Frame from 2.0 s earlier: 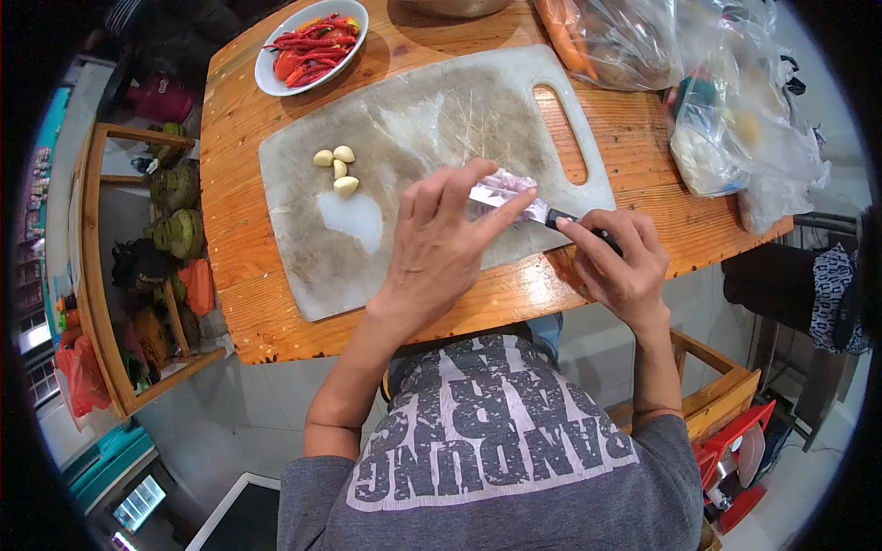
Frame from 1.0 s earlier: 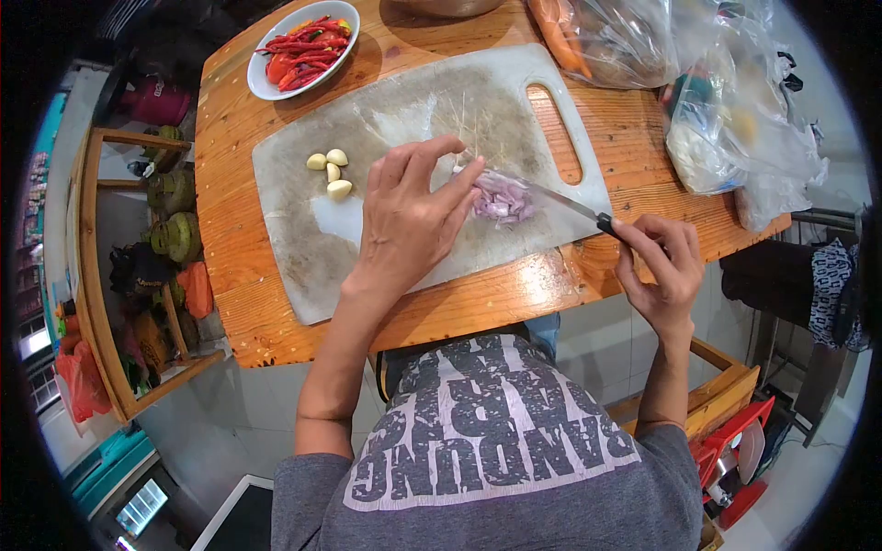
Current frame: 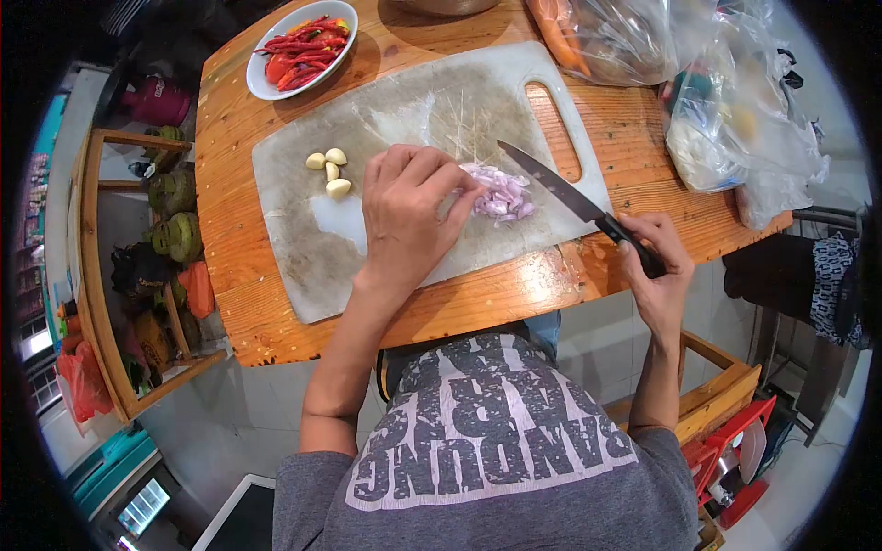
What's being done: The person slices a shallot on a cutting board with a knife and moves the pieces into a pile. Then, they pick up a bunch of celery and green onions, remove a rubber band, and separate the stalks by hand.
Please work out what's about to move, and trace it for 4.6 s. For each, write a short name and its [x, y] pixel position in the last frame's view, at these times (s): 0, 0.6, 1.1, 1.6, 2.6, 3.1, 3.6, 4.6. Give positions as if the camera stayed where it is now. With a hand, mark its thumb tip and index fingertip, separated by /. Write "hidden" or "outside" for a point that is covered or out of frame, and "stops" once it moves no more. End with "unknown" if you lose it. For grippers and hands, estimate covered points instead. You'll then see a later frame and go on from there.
black-handled kitchen knife: [582, 207] [554, 220] [568, 237] [588, 202] [629, 180] [622, 169] [563, 148] [506, 201]
white plastic cutting board: [425, 175] [425, 175] [425, 175] [425, 175] [425, 175] [423, 181] [420, 201] [428, 198]
left hand: [470, 192]/[467, 180] [453, 218]/[498, 183] [460, 186]/[467, 177] [415, 179]/[446, 132] [404, 209]/[417, 157] [374, 292]/[353, 221] [427, 323]/[400, 254] [413, 170]/[449, 125]
right hand: [623, 244]/[621, 216] [601, 245]/[590, 226] [619, 264]/[610, 240] [628, 243]/[625, 211] [625, 232]/[628, 218] [618, 218]/[623, 206] [588, 209]/[596, 174] [540, 255]/[532, 205]

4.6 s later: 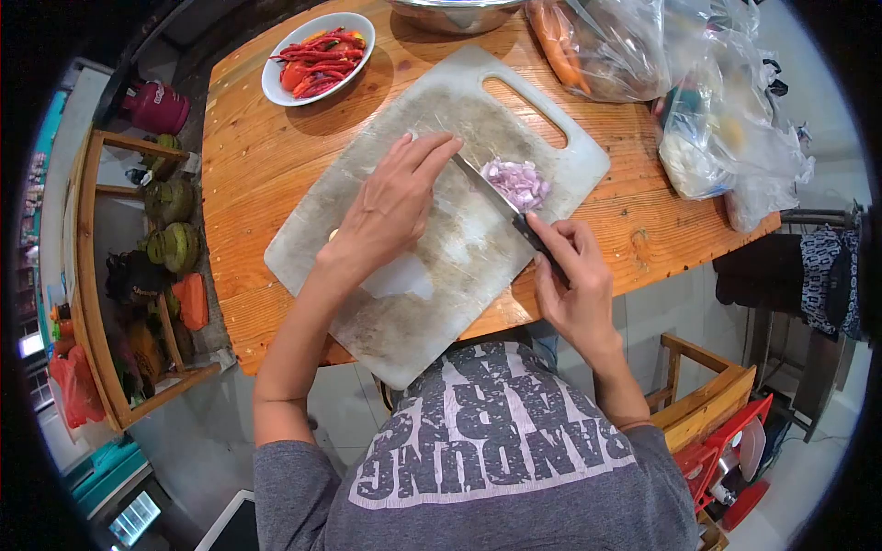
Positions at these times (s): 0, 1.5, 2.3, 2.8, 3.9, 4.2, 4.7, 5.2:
black-handled kitchen knife: [510, 211] [513, 205] [510, 198] [513, 191] [508, 217] [511, 227] [529, 217] [528, 199]
left hand: [421, 181]/[456, 139] [418, 190]/[454, 141] [412, 191]/[451, 139] [409, 190]/[449, 134] [411, 198]/[462, 149] stops
right hand: [542, 262]/[534, 214] [550, 252]/[535, 216] [545, 246]/[528, 207] [554, 236]/[534, 199] [538, 264]/[525, 226] [535, 275]/[525, 235] [567, 260]/[547, 220] [573, 237]/[549, 204]

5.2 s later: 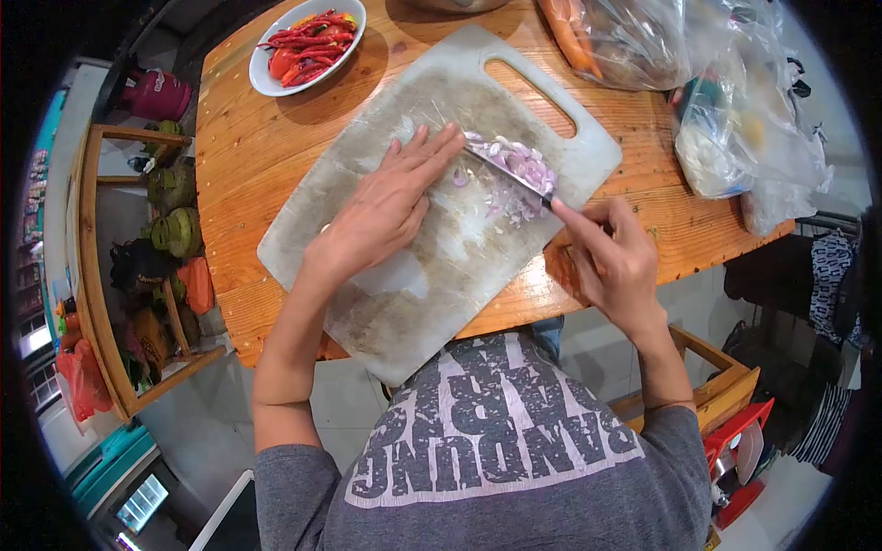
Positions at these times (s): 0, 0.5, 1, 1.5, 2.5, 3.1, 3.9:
black-handled kitchen knife: [533, 191] [535, 176] [542, 163] [538, 173] [517, 203] [509, 199] [524, 187]
right hand: [580, 233]/[555, 199] [580, 220]/[562, 180] [595, 199]/[575, 163] [584, 202]/[566, 166] [544, 244]/[530, 209] [536, 244]/[522, 209] [557, 215]/[542, 187]

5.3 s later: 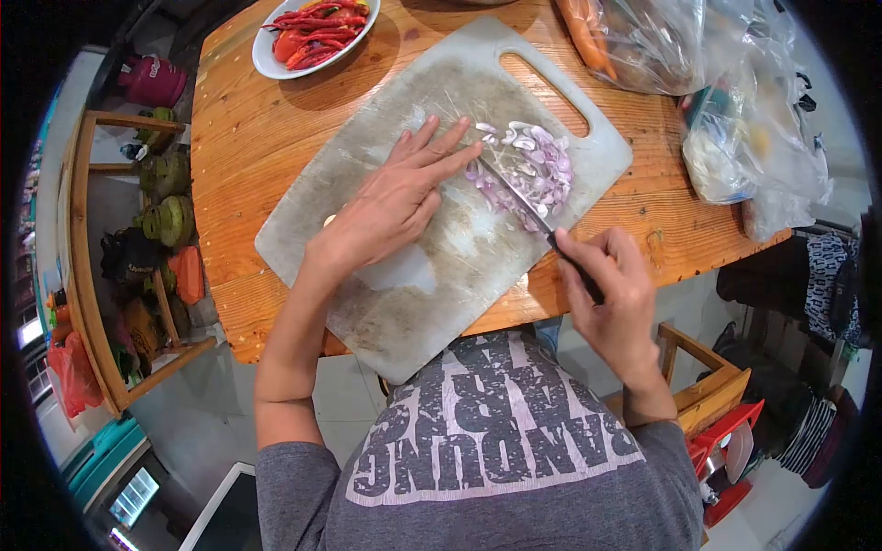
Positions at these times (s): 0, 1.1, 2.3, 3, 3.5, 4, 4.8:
black-handled kitchen knife: [539, 222] [544, 193] [528, 208] [578, 151] [558, 161] [543, 191] [569, 143]
chopped purple shallot: [526, 172] [526, 172] [523, 166] [523, 165] [520, 170] [519, 175] [506, 172]
left hand: [420, 192]/[480, 142] [423, 189]/[471, 134] [403, 161]/[440, 101] [436, 168]/[479, 106] [400, 173]/[436, 97] [340, 209]/[329, 124] [427, 350]/[402, 270]
right hand: [566, 264]/[559, 236] [576, 221]/[571, 189] [570, 235]/[563, 207] [606, 188]/[606, 162] [593, 188]/[586, 162] [581, 225]/[576, 194] [608, 164]/[603, 141]

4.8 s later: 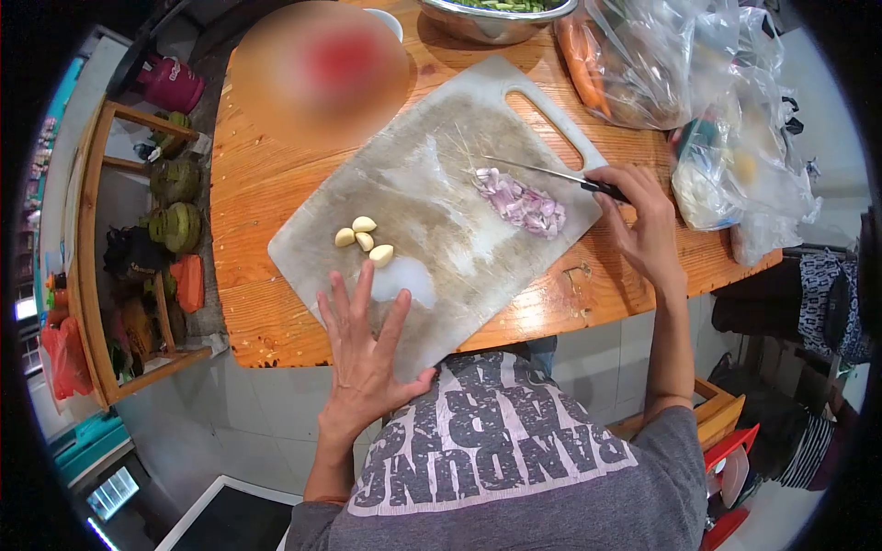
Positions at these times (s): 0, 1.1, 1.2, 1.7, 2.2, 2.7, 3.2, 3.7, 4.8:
black-handled kitchen knife: [565, 176] [539, 174] [532, 184] [514, 190] [514, 198] [511, 206] [500, 214] [541, 224] [511, 205]
white plastic cutting board: [441, 214] [408, 200] stops
left hand: [426, 369]/[408, 287] [414, 281]/[418, 219] [439, 261]/[459, 201] [502, 254]/[492, 218] [505, 247]/[512, 202] [484, 278]/[509, 221] [495, 285]/[514, 219] unknown
right hand: [601, 196]/[596, 175] [584, 189]/[571, 172] [576, 200]/[569, 183] [557, 208]/[555, 195] [559, 216]/[550, 201] [551, 237]/[553, 217] [546, 246]/[540, 226] [577, 255]/[578, 235] [551, 240]/[543, 206]

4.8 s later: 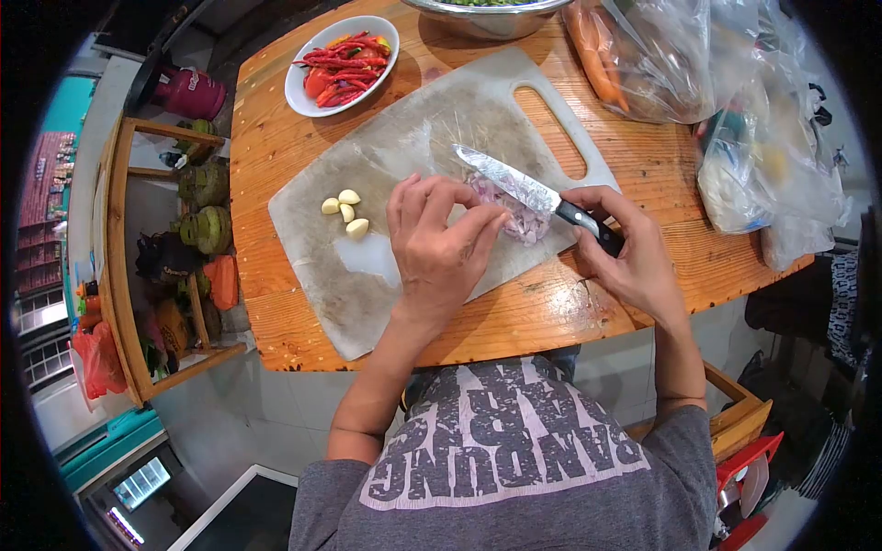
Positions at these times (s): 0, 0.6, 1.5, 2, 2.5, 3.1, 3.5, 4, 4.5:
black-handled kitchen knife: [543, 200] [541, 194] [537, 187] [538, 201] [592, 226] [597, 223] [591, 216] [592, 203] [598, 187]
left hand: [484, 215]/[496, 203] [510, 219]/[504, 219] [511, 249]/[550, 204] [487, 239]/[527, 189] [494, 247]/[510, 194] [510, 216]/[497, 213] [504, 218]/[506, 208] [507, 214]/[508, 210] [500, 209]/[497, 205]
right hand: [582, 233]/[573, 200] [579, 225]/[570, 192] [573, 220]/[563, 188] [575, 230]/[566, 199] [632, 261]/[626, 229] [630, 254]/[628, 226] [627, 248]/[624, 220] [623, 237]/[620, 206] [611, 218]/[629, 195]

